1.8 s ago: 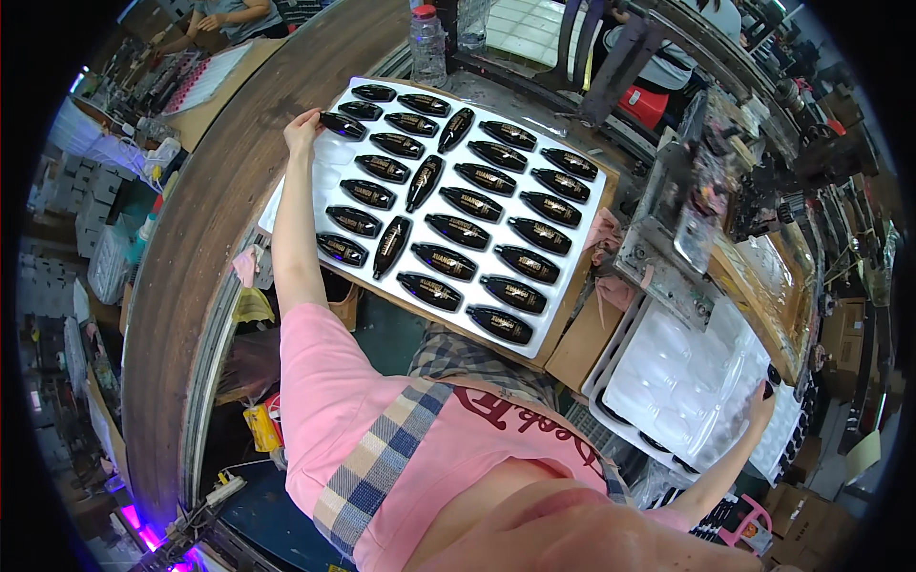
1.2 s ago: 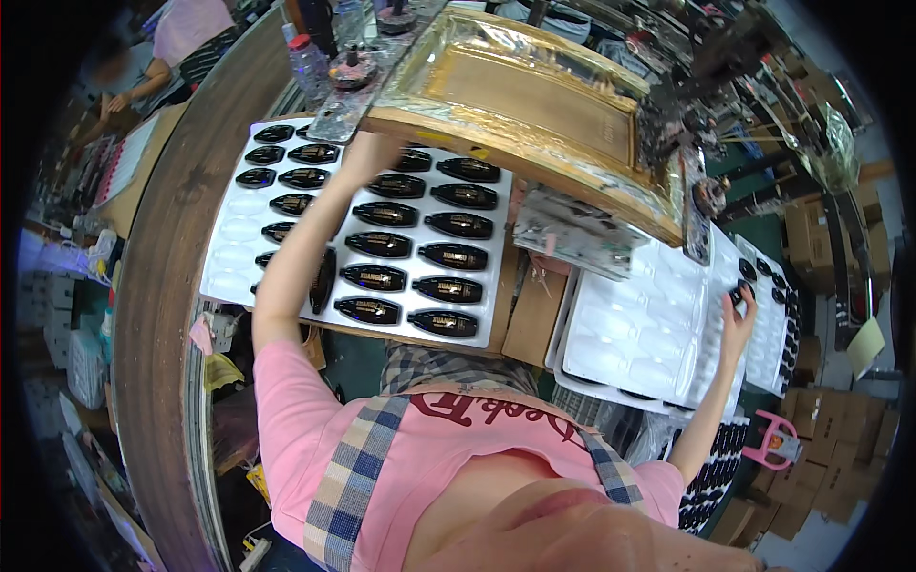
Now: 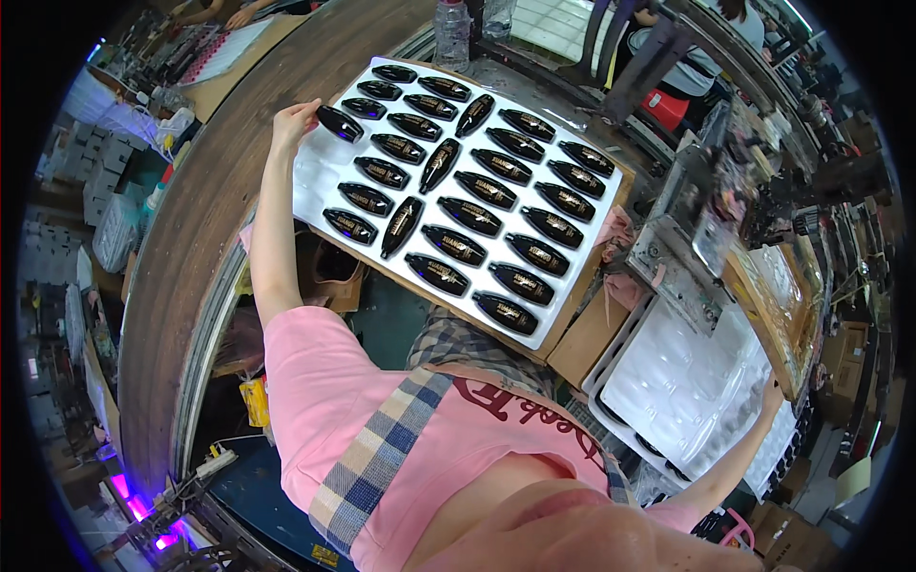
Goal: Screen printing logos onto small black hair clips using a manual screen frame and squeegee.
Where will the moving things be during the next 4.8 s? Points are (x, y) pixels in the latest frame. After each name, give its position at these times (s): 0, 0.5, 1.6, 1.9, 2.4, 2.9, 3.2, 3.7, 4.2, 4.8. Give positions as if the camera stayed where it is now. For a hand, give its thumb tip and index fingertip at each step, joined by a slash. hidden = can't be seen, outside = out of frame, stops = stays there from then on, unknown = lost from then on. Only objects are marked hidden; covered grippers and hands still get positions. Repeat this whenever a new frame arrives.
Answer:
glossy black oval piece: hidden hidden hidden (383, 129) (320, 148) (336, 146) stops
glossy black oval piece: hidden (773, 393) (690, 261) (673, 254) (673, 254) (673, 254) (673, 254) (541, 185) (383, 135) (311, 168)
glossy black oval piece: (780, 372) (780, 372) hidden hidden hidden (783, 380) (771, 362) (713, 292) (681, 251) (681, 251)
left hand: (320, 99)/(322, 104) (333, 101)/(320, 115) (638, 123)/(641, 118) (345, 99)/(345, 90) (294, 132)/(292, 127) (314, 123)/(313, 117) (540, 138)/(546, 119) (676, 148)/(682, 141) (351, 107)/(354, 95) (286, 152)/(287, 143)
right hand: (771, 373)/(775, 374) (772, 387)/(781, 387) (688, 273)/(701, 263) (689, 285)/(707, 268) (777, 364)/(785, 365) (785, 376)/(792, 372) (769, 361)/(780, 357) (700, 295)/(712, 284) (677, 283)/(695, 267) (723, 385)/(740, 366)

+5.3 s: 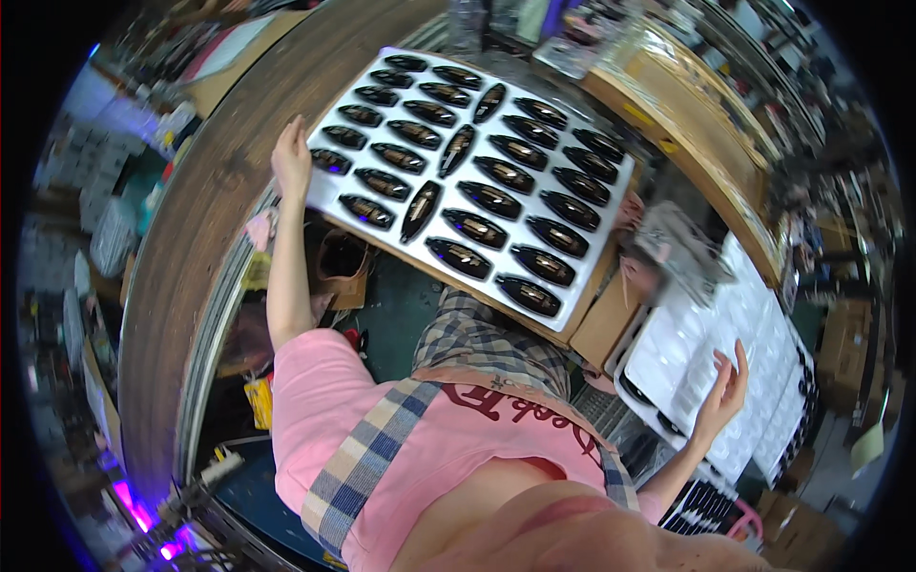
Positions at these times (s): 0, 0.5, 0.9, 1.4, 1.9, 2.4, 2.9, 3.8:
glossy black oval piece: (694, 224) (694, 224) (694, 224) (524, 106) (305, 158) (315, 179) (326, 185) (197, 275)
left hand: (306, 130)/(303, 118) (672, 167)/(680, 152) (686, 132)/(687, 130) (485, 62)/(490, 56) (276, 143)/(276, 136) (293, 163)/(293, 157) (305, 179)/(304, 174) (292, 170)/(301, 166)
right hand: (728, 362)/(738, 343) (711, 363)/(695, 371) (701, 380)/(683, 387) (625, 358)/(609, 365) (540, 326)/(529, 334) (502, 337)/(505, 358) (548, 331)/(522, 339) (574, 312)/(560, 299)

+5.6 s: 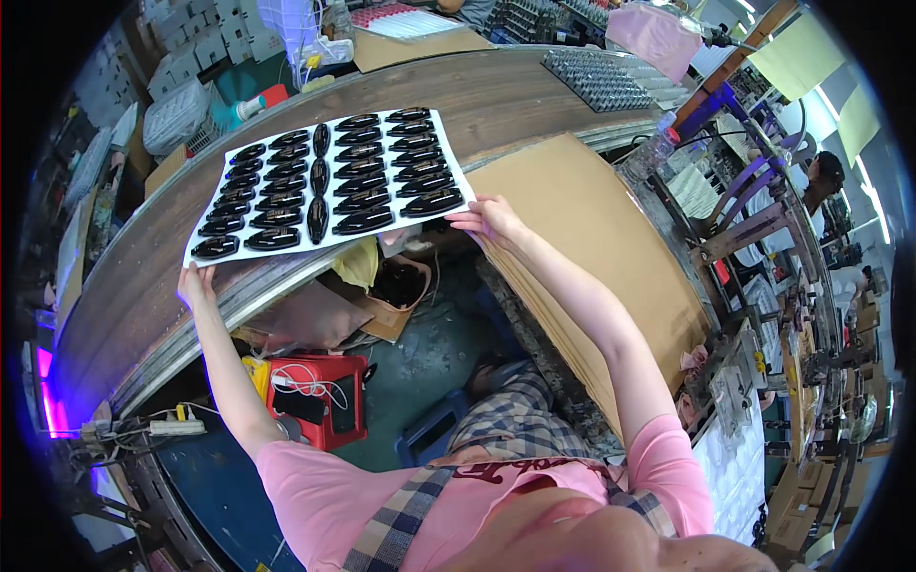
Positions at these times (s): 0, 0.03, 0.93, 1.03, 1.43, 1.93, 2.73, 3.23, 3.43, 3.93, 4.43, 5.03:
white molded tray: (332, 183) (331, 180) (361, 136) (361, 135) (366, 136) (347, 179) stops
white molded tray: (733, 465) (733, 465) (733, 465) (733, 465) (733, 465) (733, 465) (745, 501) outside outside (774, 439) (551, 311) (541, 274)
left hand: (192, 261)/(193, 255) (192, 261)/(193, 255) (273, 230)/(271, 220) (276, 226)/(277, 218) (260, 233)/(264, 232) (247, 225)/(254, 230) (688, 470)/(685, 467) (688, 513)/(687, 514) (697, 503)/(697, 501) (692, 386)/(701, 318) (422, 262)/(379, 221) (475, 249)/(453, 229)
right hand: (474, 205)/(462, 202) (470, 202)/(459, 199) (490, 206)/(475, 205) (500, 227)/(483, 226) (576, 339)/(556, 335) (629, 433)/(614, 423) (688, 531)/(679, 525) (621, 562)/(615, 541) (637, 557)/(633, 532) (653, 498)/(637, 494) (659, 397)/(650, 405) (666, 499)/(681, 487)

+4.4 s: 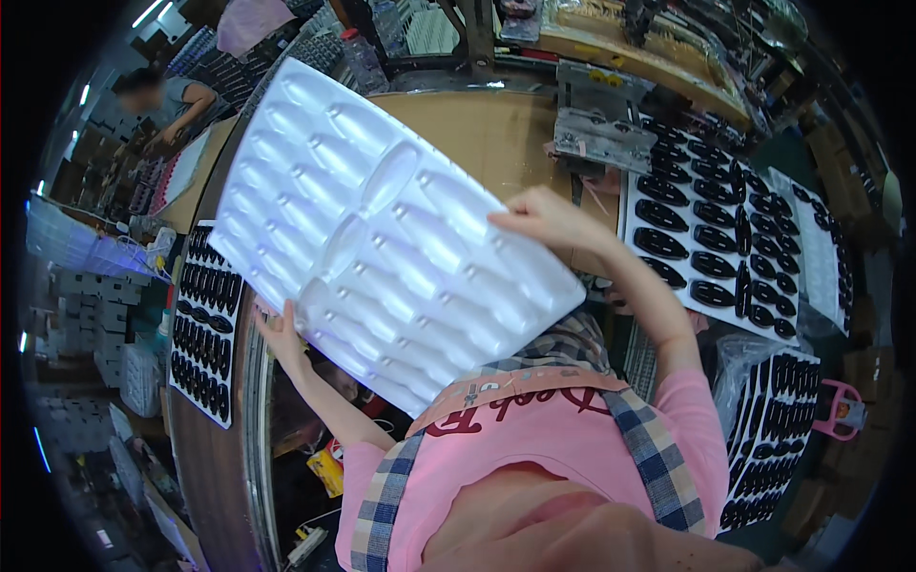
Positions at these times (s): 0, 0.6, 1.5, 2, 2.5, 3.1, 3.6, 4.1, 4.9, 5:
white molded tray: (379, 243) (399, 213) (406, 183) (408, 196) stops
glossy black oval piece: (663, 273) (646, 273) (617, 108) (610, 115) hidden hidden hidden hidden (504, 100) (503, 100)
glossy black oval piece: (660, 243) (660, 243) (660, 243) (660, 243) (660, 243) (660, 243) (643, 238) (686, 146) hidden hidden
left hand: (293, 301)/(258, 306) (323, 256)/(305, 259) (476, 132)/(462, 112) (487, 146)/(473, 128) (494, 153)/(483, 133) (491, 82)/(491, 71) (523, 97)/(522, 92) (555, 60)/(555, 48) (476, 118)/(474, 117) (476, 120)/(474, 119)
right hand: (501, 214)/(518, 223) (648, 277)/(655, 254) (617, 121)/(619, 98) (661, 142)/(662, 128) (682, 243)/(686, 252) (717, 280)/(716, 287) (650, 254)/(656, 230) (679, 161)/(689, 135) (660, 145)/(665, 135) (670, 160)/(671, 154)

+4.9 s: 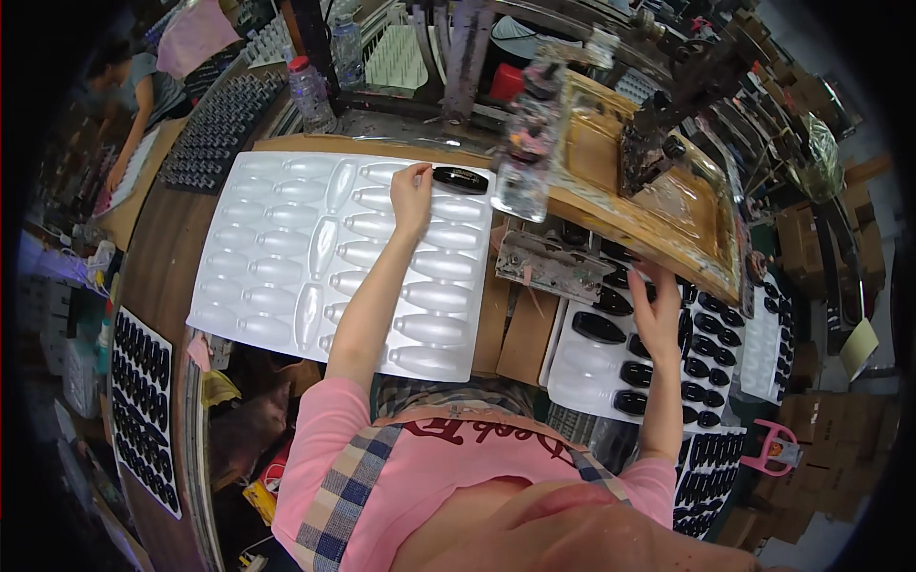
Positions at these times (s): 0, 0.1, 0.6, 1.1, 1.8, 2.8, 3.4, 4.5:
glossy black oval piece: (459, 180) (458, 181) (464, 194) (475, 222) stops
glossy black oval piece: (598, 327) (598, 327) (607, 323) (658, 283) hidden hidden (450, 226) (460, 252)
glossy black oval piece: (613, 300) (613, 300) (613, 300) (613, 300) (613, 300) (621, 254) hidden (435, 221)
left hand: (428, 169)/(425, 166) (428, 172)/(425, 169) (420, 170)/(416, 162) (536, 162)/(542, 146) (419, 173)/(414, 172) (508, 128)/(510, 120) (417, 208)/(414, 208) (396, 191)/(397, 187)
right hand: (628, 275)/(638, 257) (633, 293)/(637, 280) (609, 342)/(625, 315) (643, 286)/(668, 250) (636, 288)/(638, 274) (601, 255)/(623, 222) (621, 290)/(631, 263) (621, 267)/(630, 246)

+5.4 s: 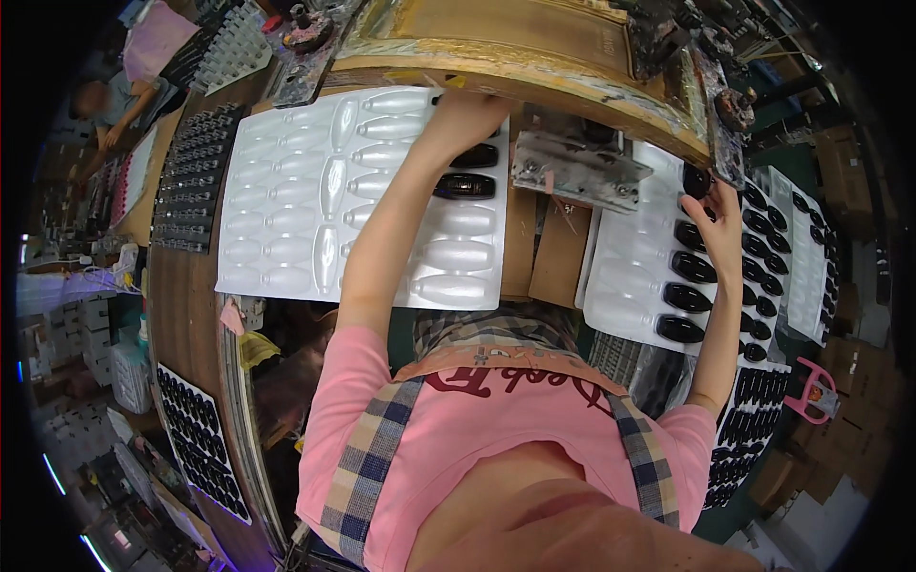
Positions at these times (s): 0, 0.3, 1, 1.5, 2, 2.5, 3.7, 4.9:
glossy black oval piece: (696, 179) (646, 144) hidden hidden (455, 254) stops
glossy black oval piece: hidden hidden hidden hidden hidden (645, 149) hidden (429, 173)
glossy black oval piece: (680, 329) (680, 329) (680, 329) (680, 329) (680, 329) (680, 329) (674, 329) (598, 137)
left hand: (517, 86)/(514, 74) (501, 32)/(510, 30) (419, 203)/(418, 202) (421, 212)/(412, 205) (519, 90)/(522, 77) (496, 20)/(504, 10) (409, 230)/(408, 217) (375, 160)/(381, 145)
right hand: (686, 194)/(705, 167) (635, 152)/(650, 125) (685, 158)/(682, 147) (665, 143)/(669, 131) (667, 152)/(682, 135) (633, 159)/(649, 130) (678, 347)/(688, 319) (590, 159)/(603, 125)

